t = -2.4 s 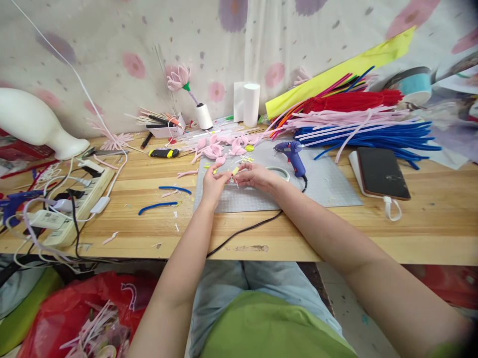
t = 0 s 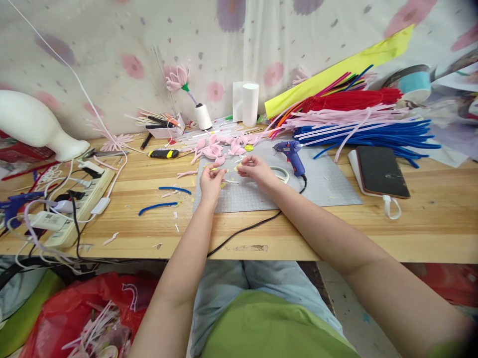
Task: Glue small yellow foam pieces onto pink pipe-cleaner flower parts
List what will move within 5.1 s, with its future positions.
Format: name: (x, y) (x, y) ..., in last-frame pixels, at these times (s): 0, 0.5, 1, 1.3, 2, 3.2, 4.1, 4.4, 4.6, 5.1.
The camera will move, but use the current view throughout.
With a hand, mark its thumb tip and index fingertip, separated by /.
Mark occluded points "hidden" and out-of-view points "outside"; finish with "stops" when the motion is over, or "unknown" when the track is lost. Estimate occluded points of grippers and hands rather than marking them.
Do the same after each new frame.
left hand: (225, 169)/(219, 164) (233, 170)/(226, 163) (229, 169)/(217, 166) (229, 168)/(213, 167) (230, 167)/(216, 167) (218, 162)/(209, 164) (228, 169)/(219, 167) (228, 169)/(215, 169) (228, 169)/(215, 168) (228, 168)/(223, 166)
right hand: (235, 168)/(244, 163) (230, 170)/(240, 165) (233, 166)/(242, 163) (230, 171)/(237, 165) (227, 173)/(236, 165) (234, 167)/(244, 161) (232, 170)/(239, 164) stops

